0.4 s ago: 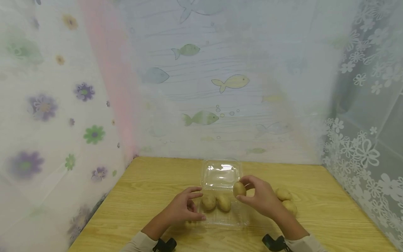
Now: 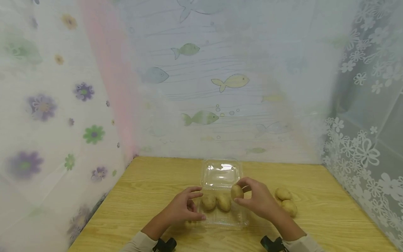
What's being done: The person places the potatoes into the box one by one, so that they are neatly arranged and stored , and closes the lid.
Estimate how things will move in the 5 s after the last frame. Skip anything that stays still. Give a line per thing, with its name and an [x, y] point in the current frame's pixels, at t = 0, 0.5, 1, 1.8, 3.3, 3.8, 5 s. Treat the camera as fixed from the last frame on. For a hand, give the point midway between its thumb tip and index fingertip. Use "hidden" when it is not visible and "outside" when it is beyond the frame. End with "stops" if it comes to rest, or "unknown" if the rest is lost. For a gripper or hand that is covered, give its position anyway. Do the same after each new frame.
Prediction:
small yellow potato: [237, 193] [236, 195] [236, 197] [236, 199] stops

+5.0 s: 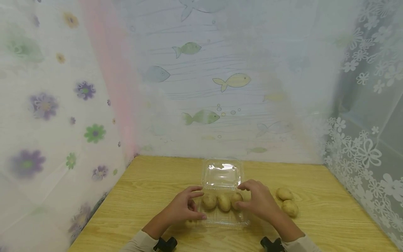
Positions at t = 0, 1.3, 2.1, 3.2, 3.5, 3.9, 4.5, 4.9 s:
right hand: [234, 196] [250, 183] [261, 184] [274, 188] [276, 190] stops

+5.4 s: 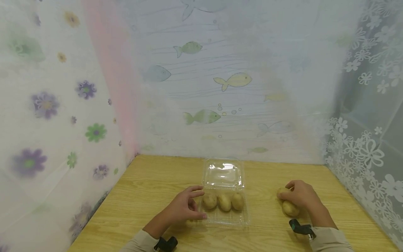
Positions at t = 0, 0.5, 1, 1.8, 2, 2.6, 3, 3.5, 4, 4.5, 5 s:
small yellow potato: [283, 193] [283, 192] [282, 190] [277, 185] [275, 186] [269, 186] [264, 184] [254, 183] [243, 183] [235, 186] [226, 191]
right hand: [280, 190] [281, 189] [279, 187] [271, 183] [270, 184] [264, 183] [259, 182] [250, 181] [238, 183] [231, 185] [221, 190]

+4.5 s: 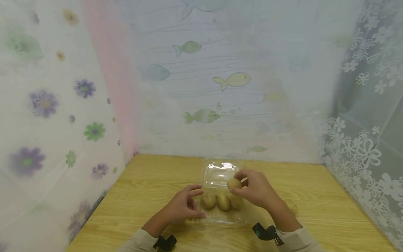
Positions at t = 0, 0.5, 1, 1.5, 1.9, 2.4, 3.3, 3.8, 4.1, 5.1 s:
small yellow potato: [234, 185] [225, 190] [217, 196] [212, 201] [210, 204] [209, 208] stops
right hand: [230, 184] [220, 189] [214, 196] [209, 202] [206, 206] [205, 209] stops

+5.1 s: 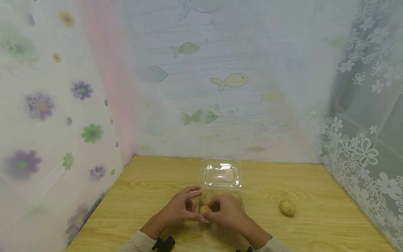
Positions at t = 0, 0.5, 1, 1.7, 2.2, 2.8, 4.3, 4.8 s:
right hand: [202, 213] [202, 213] [204, 210] [219, 198] [234, 192] [252, 182] [278, 192] [283, 197]

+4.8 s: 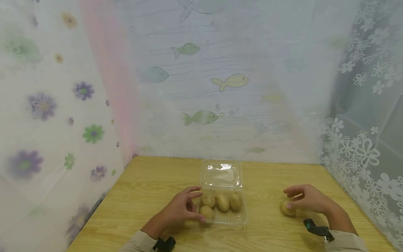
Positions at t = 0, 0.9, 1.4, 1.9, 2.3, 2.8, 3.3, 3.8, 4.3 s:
small yellow potato: [288, 208] [288, 207] [288, 206] [289, 202] [288, 199] [285, 196] [281, 195] [276, 195] [271, 196]
right hand: [284, 197] [285, 203] [286, 203] [285, 198] [284, 195] [280, 193] [275, 192] [271, 192] [266, 193]

